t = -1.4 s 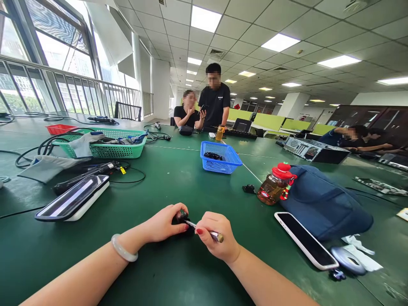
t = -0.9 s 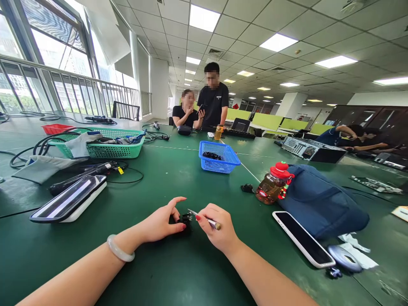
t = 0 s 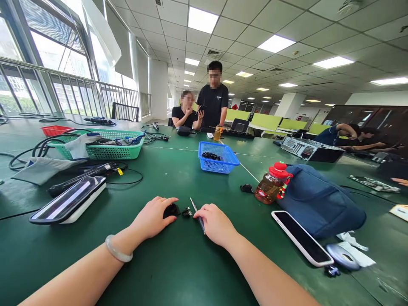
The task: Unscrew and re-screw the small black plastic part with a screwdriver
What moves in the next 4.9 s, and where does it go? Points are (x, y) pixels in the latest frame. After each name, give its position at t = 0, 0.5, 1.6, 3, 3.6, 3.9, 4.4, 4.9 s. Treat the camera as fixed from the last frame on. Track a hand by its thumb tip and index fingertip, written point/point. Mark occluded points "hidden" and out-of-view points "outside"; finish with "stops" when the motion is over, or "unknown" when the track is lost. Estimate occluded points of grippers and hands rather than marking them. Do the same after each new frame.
small black plastic part: (171, 211) (171, 211) (177, 210) (123, 191) (118, 186) (115, 184) (110, 184) (111, 190)
left hand: (174, 217)/(178, 200) (163, 198)/(167, 189) (183, 225)/(195, 213) (123, 193)/(126, 188) (118, 187)/(126, 180) (119, 185)/(120, 179) (112, 186)/(115, 179) (106, 192)/(113, 186)

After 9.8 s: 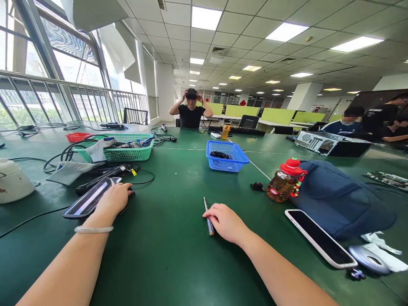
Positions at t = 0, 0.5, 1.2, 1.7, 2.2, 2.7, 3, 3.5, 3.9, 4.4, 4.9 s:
left hand: (130, 189)/(131, 186) (126, 188)/(132, 183) (135, 185)/(123, 189) (134, 185)/(124, 189) (137, 186)/(129, 189) (137, 186)/(133, 189) (127, 191)/(132, 188) (129, 191)/(134, 188) (127, 192)/(133, 188) (123, 195)/(135, 190) (124, 194)/(133, 194)

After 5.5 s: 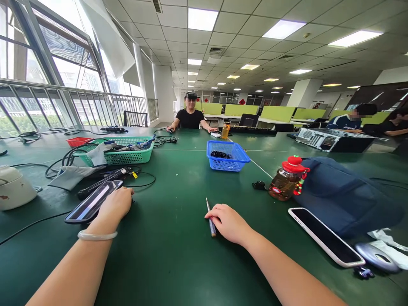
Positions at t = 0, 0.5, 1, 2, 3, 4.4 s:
left hand: (125, 198)/(133, 195) (135, 194)/(129, 197) (137, 216)/(124, 222) (125, 195)/(131, 181) (131, 199)/(137, 192) (134, 200)/(137, 194)

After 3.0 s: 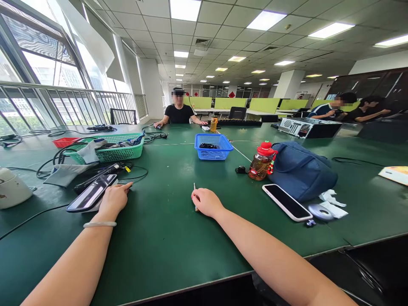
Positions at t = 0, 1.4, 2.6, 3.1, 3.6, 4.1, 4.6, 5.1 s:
slim metal screwdriver: (195, 197) (196, 197) (212, 172) (207, 193) (194, 204) (187, 215) (197, 210) (212, 188)
small black plastic part: hidden (127, 189) (181, 198) (180, 200) (178, 202) (178, 201) (179, 201) (182, 201)
left hand: (127, 189)/(132, 183) (129, 190)/(131, 185) (181, 203)/(181, 184) (182, 204)/(182, 196) (182, 205)/(182, 198) (179, 204)/(181, 199) (182, 206)/(182, 199) (180, 197)/(180, 184)
right hand: (194, 197)/(193, 200) (194, 197)/(194, 200) (213, 180)/(209, 175) (203, 187)/(204, 197) (187, 206)/(191, 208) (178, 218)/(186, 216) (189, 210)/(197, 212) (208, 183)/(208, 193)

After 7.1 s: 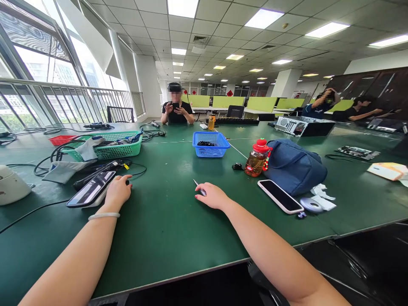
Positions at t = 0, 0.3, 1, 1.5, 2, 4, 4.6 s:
small black plastic part: (127, 182) (120, 179) (112, 181) (115, 183) (117, 187) hidden (126, 200)
left hand: (130, 184)/(131, 177) (123, 179)/(124, 174) (118, 177)/(119, 177) (119, 185)/(120, 177) (120, 187)/(119, 183) unknown

